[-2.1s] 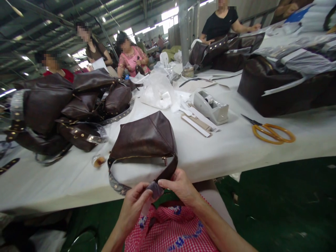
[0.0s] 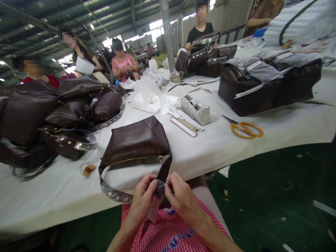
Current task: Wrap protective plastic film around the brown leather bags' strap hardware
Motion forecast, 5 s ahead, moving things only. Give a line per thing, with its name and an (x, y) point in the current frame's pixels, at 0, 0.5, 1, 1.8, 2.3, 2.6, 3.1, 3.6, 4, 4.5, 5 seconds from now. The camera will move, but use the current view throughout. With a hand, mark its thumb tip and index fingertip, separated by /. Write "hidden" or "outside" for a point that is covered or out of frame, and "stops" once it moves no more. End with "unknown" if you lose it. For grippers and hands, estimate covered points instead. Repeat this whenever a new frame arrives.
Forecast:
clear plastic film sleeve: (156, 200) (156, 199) (159, 202) (161, 200) (161, 195) (161, 195) (161, 200) (160, 195) (158, 194) (156, 196) (150, 214)
left hand: (158, 181)/(159, 182) (160, 179)/(159, 182) (161, 177)/(160, 181) (162, 178)/(160, 182) (163, 179)/(161, 181) (163, 179)/(163, 181) (164, 180)/(162, 186) (163, 199)/(165, 186) (152, 198)/(157, 189) (155, 202)/(157, 189) (156, 197)/(162, 198)
right hand: (166, 184)/(166, 189) (170, 182)/(170, 187) (172, 186)/(171, 186) (172, 185)/(173, 191) (174, 186)/(173, 191) (173, 186)/(172, 191) (174, 179)/(174, 186) (165, 181)/(167, 184) (163, 184)/(163, 183) (158, 182)/(161, 185) (158, 183)/(162, 187)

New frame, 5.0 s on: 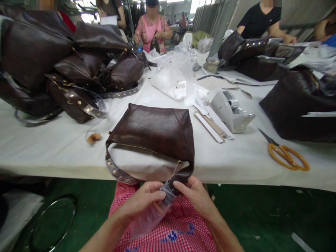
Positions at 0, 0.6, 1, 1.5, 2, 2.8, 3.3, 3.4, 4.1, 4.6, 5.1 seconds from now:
clear plastic film sleeve: (156, 210) (169, 210) (171, 207) (170, 210) (174, 213) (180, 210) (181, 207) (180, 207) (170, 214) (173, 214) (174, 215)
left hand: (168, 195)/(171, 197) (179, 198)/(181, 197) (177, 199)/(180, 203) (177, 203)/(181, 197) (180, 205)/(182, 197) (183, 202)/(183, 182) (182, 202)/(186, 185) (181, 202)/(186, 186) (182, 186)/(186, 191) (182, 183)/(183, 190) (187, 179)/(186, 186)
right hand: (173, 180)/(172, 183) (184, 193)/(182, 199) (181, 191)/(181, 198) (183, 187)/(184, 194) (188, 197)/(184, 191) (204, 200)/(197, 205) (203, 204)/(198, 209) (201, 202)/(200, 209) (202, 200)/(198, 203) (199, 195)/(193, 201) (201, 193)/(202, 198)

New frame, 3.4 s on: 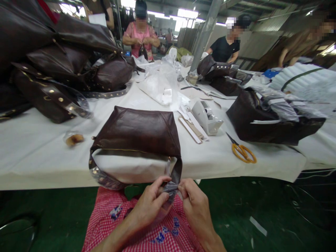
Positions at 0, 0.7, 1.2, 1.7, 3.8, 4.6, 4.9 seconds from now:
clear plastic film sleeve: (167, 201) (158, 209) (161, 209) (161, 209) (168, 176) (171, 194) (161, 194)
left hand: (168, 196)/(172, 182) (168, 182)/(172, 187) (169, 179)/(170, 186) (173, 176)/(172, 182) (167, 172)/(166, 173) (174, 169)/(172, 173) (172, 178)/(172, 173)
right hand: (185, 194)/(184, 200) (185, 192)/(183, 195) (183, 189)/(178, 194) (185, 187)/(185, 191) unknown

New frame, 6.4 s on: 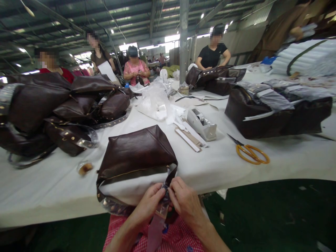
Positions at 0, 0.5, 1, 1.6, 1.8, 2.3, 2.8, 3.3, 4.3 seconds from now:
brown leather bag with studded strap: (138, 154) (137, 154) (137, 154) (138, 153) (137, 153) (132, 156) (131, 158) (123, 159) (121, 153)
clear plastic film sleeve: (160, 217) (161, 213) (162, 211) (161, 204) (160, 201) (169, 206) (173, 201) (155, 207) (160, 179)
left hand: (168, 189)/(172, 190) (169, 189)/(171, 190) (170, 189)/(171, 189) (170, 188)/(172, 182) (168, 188)/(170, 181) (172, 194)/(174, 188) (178, 205)/(179, 197) (158, 212)/(164, 209) (151, 212)/(157, 202)
right hand: (171, 188)/(169, 192) (173, 187)/(171, 190) (174, 181)/(173, 184) (176, 176)/(173, 180) (173, 175)/(173, 179) (176, 170)/(176, 174) (174, 164)/(175, 168) (168, 184)/(156, 201) (160, 151)/(160, 151)

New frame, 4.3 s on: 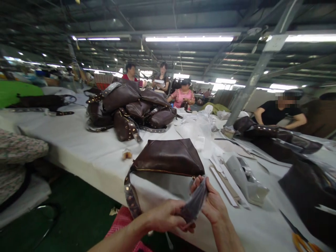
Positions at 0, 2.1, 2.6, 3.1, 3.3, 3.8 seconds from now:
brown leather bag with studded strap: (169, 159) (166, 157) (167, 160) (166, 160) (163, 160) (161, 161)
clear plastic film sleeve: (194, 203) (208, 182) stops
orange-handled scissors: (300, 239) hidden hidden hidden (167, 204) (152, 196)
left hand: (189, 228)/(195, 223) (143, 199)/(143, 201) (137, 203)/(137, 206) (138, 218)/(140, 211) stops

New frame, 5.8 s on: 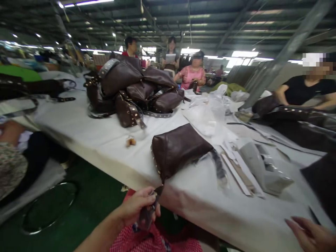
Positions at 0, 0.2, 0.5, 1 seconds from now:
left hand: (158, 195)/(157, 197) (161, 194)/(159, 197) (164, 181)/(165, 183) (163, 184)/(169, 189)

